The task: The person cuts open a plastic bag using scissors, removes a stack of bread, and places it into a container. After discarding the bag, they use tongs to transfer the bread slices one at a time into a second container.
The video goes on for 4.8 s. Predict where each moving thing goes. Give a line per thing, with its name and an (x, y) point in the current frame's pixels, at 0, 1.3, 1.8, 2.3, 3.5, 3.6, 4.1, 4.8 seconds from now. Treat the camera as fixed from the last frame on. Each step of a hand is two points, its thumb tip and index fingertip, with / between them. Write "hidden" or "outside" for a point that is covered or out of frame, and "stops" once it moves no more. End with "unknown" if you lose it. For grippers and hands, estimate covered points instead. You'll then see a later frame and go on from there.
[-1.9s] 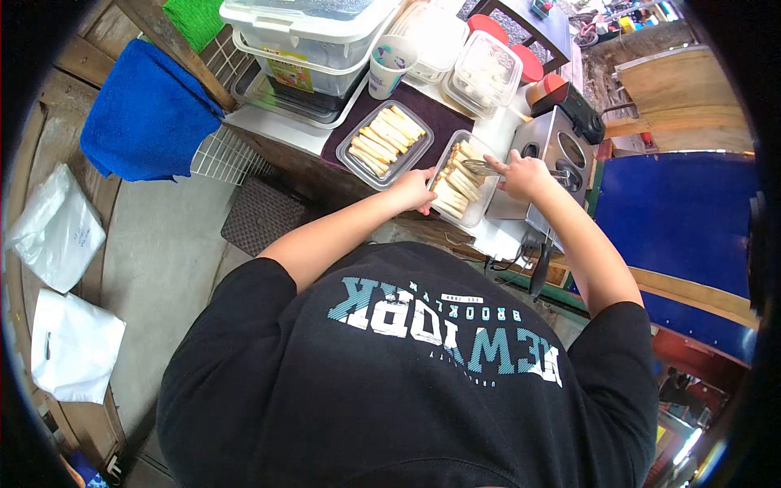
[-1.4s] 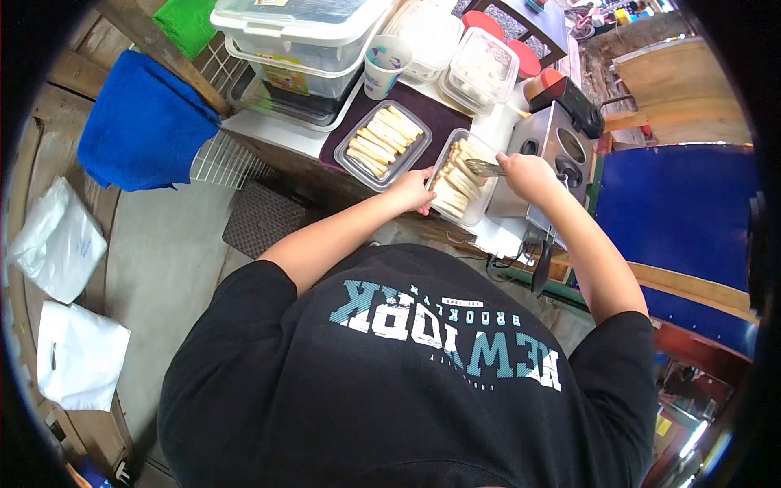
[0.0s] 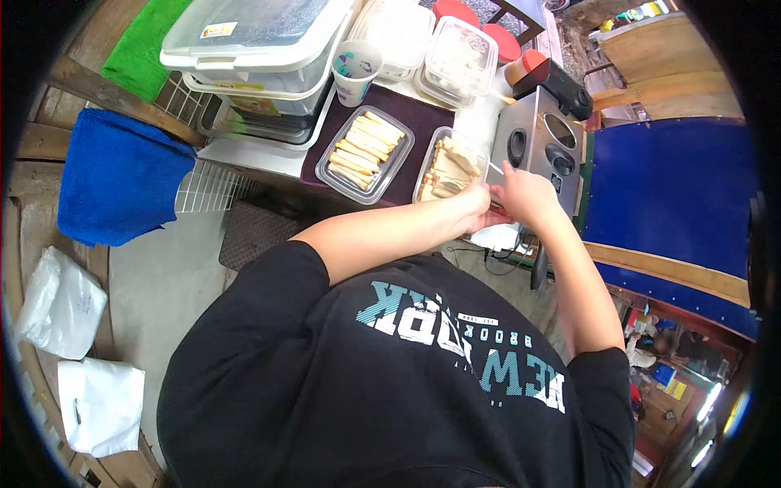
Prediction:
metal tongs: (481, 174) (485, 172) (488, 170) (484, 167) (484, 172) (484, 171) (483, 163) (476, 151)
left hand: (491, 186)/(509, 198) (421, 202)/(415, 189) stops
right hand: (501, 196)/(509, 170) (516, 193)/(514, 191) (517, 179)/(517, 181) (513, 176)/(507, 172) (516, 179)/(514, 179) (515, 178)/(513, 179) (515, 169)/(514, 170) (503, 148)/(501, 148)

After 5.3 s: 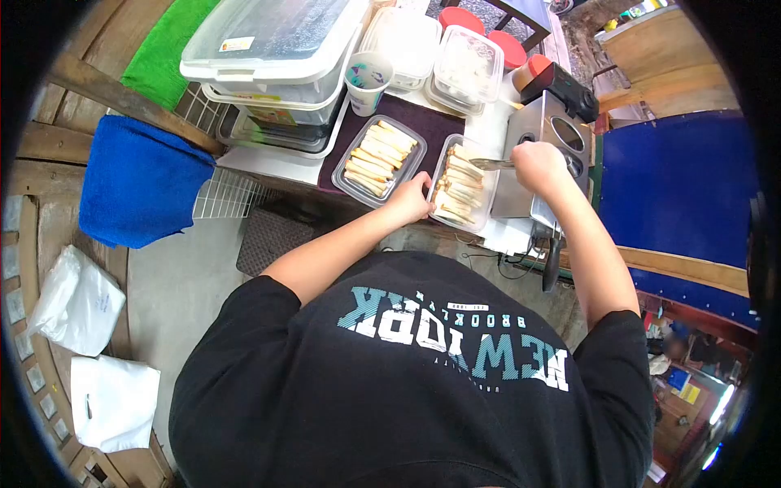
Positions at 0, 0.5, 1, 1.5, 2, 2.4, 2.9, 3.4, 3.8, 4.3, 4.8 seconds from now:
metal tongs: (497, 165) (489, 169) (493, 185) (488, 182) (489, 215) (491, 220) (501, 202) (494, 213) (497, 216) (459, 215) (454, 202)
left hand: (435, 206)/(429, 190) (435, 208)/(428, 190) (434, 207)/(428, 190) (435, 208)/(428, 191) (434, 208)/(428, 190) (433, 208)/(427, 190) (434, 207)/(427, 191) (400, 207)/(397, 197) (435, 205)/(433, 175) (438, 216)/(439, 183) (432, 212)/(428, 187)
right hand: (525, 166)/(526, 167) (516, 179)/(517, 181) (521, 208)/(519, 193) (519, 193)/(517, 189) (516, 231)/(511, 218) (518, 230)/(514, 226) (523, 221)/(529, 214) (506, 235)/(515, 240) (502, 239)/(511, 245) (463, 239)/(466, 241) (458, 229)/(459, 229)

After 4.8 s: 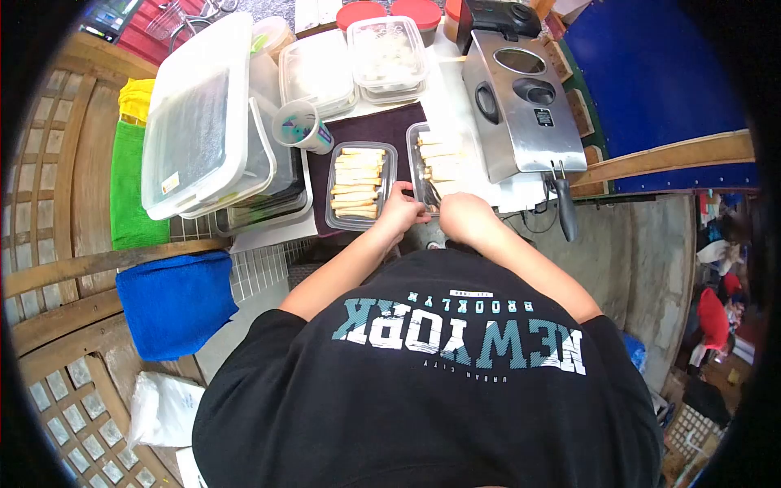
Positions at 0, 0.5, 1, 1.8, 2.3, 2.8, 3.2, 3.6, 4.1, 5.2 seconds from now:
metal tongs: (434, 195) (486, 187) (484, 188) (415, 177) (393, 130) (412, 152) (430, 148) (441, 153) (436, 154) (465, 173)
shallow clear plastic container: (361, 185) (361, 185) (361, 185) (360, 185) (360, 193) (362, 206) (372, 206) (384, 205) (387, 199) (358, 205)
bunch of bread sticks: hidden hidden hidden hidden hidden hidden (376, 174) (395, 175) (400, 169) (435, 184)
left hand: (425, 211)/(412, 188) (427, 212)/(415, 187) (427, 210)/(415, 187) (357, 216)/(362, 223) (353, 224)/(336, 215) (350, 243)/(328, 223) (354, 243)/(331, 219) (363, 242)/(340, 216) (364, 229)/(342, 205) (342, 241)/(321, 222)
right hand: (449, 220)/(453, 218) (498, 212)/(499, 212) (496, 215)/(505, 214) (447, 197)/(451, 167) (420, 136)/(427, 115) (444, 151)/(443, 131) (463, 145)/(462, 127) (477, 147)/(470, 135) (464, 142)/(457, 136) (494, 161)/(480, 150)

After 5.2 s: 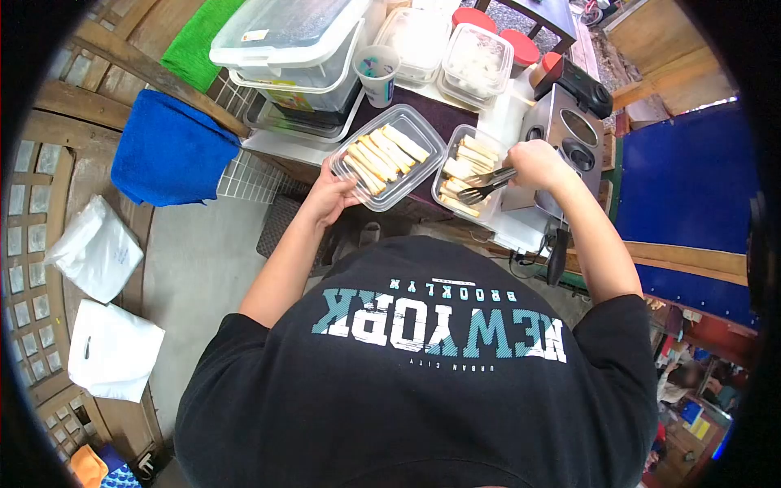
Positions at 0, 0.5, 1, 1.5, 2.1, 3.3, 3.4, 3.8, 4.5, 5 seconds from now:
metal tongs: (491, 182) (498, 151) (491, 170) (500, 172) (481, 160) (486, 145) (492, 144) (498, 165) (486, 135) (443, 146)
shallow clear plastic container: (388, 156) (391, 155) (390, 154) (393, 157) (414, 175) (419, 156) (414, 154) (390, 149) (402, 152) (420, 140)
bunch of bread sticks: (400, 145) (400, 145) (400, 145) (400, 145) (430, 169) (451, 150) (457, 148) (478, 170) hidden hidden
left hand: (358, 176)/(347, 153) (362, 174)/(352, 151) (362, 175)/(349, 153) (366, 176)/(355, 153) (374, 179)/(376, 150) (389, 163)/(386, 135) (384, 163)/(380, 135) (357, 165)/(349, 139) (370, 168)/(361, 141) (396, 154)/(384, 129)
right hand: (519, 185)/(512, 171) (526, 162)/(528, 152) (519, 172)/(521, 171) (531, 168)/(531, 167) (508, 163)/(505, 159) (511, 146)/(508, 137) (518, 146)/(514, 137) (527, 163)/(519, 151) (517, 146)/(516, 128) (462, 159)/(485, 147)

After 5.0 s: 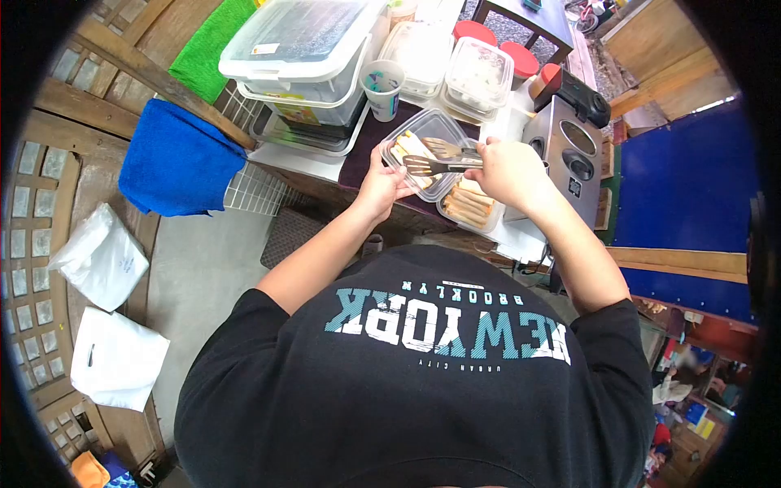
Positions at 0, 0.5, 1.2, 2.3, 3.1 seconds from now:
metal tongs: (453, 160) (457, 146) (507, 137) (512, 168) (474, 147)
shallow clear plastic container: (428, 154) (438, 143) (427, 142) (410, 145) (434, 133)
bunch of bread sticks: hidden (433, 141) (473, 131) (483, 163) hidden
left hand: (405, 167)/(393, 143) (419, 155)/(407, 133) (407, 155)/(396, 134) (382, 167)/(373, 146) (416, 152)/(403, 134)
right hand: (471, 172)/(492, 161) (480, 162)/(501, 154) (533, 151)/(534, 136) (533, 177)/(535, 164) (494, 165)/(501, 153)

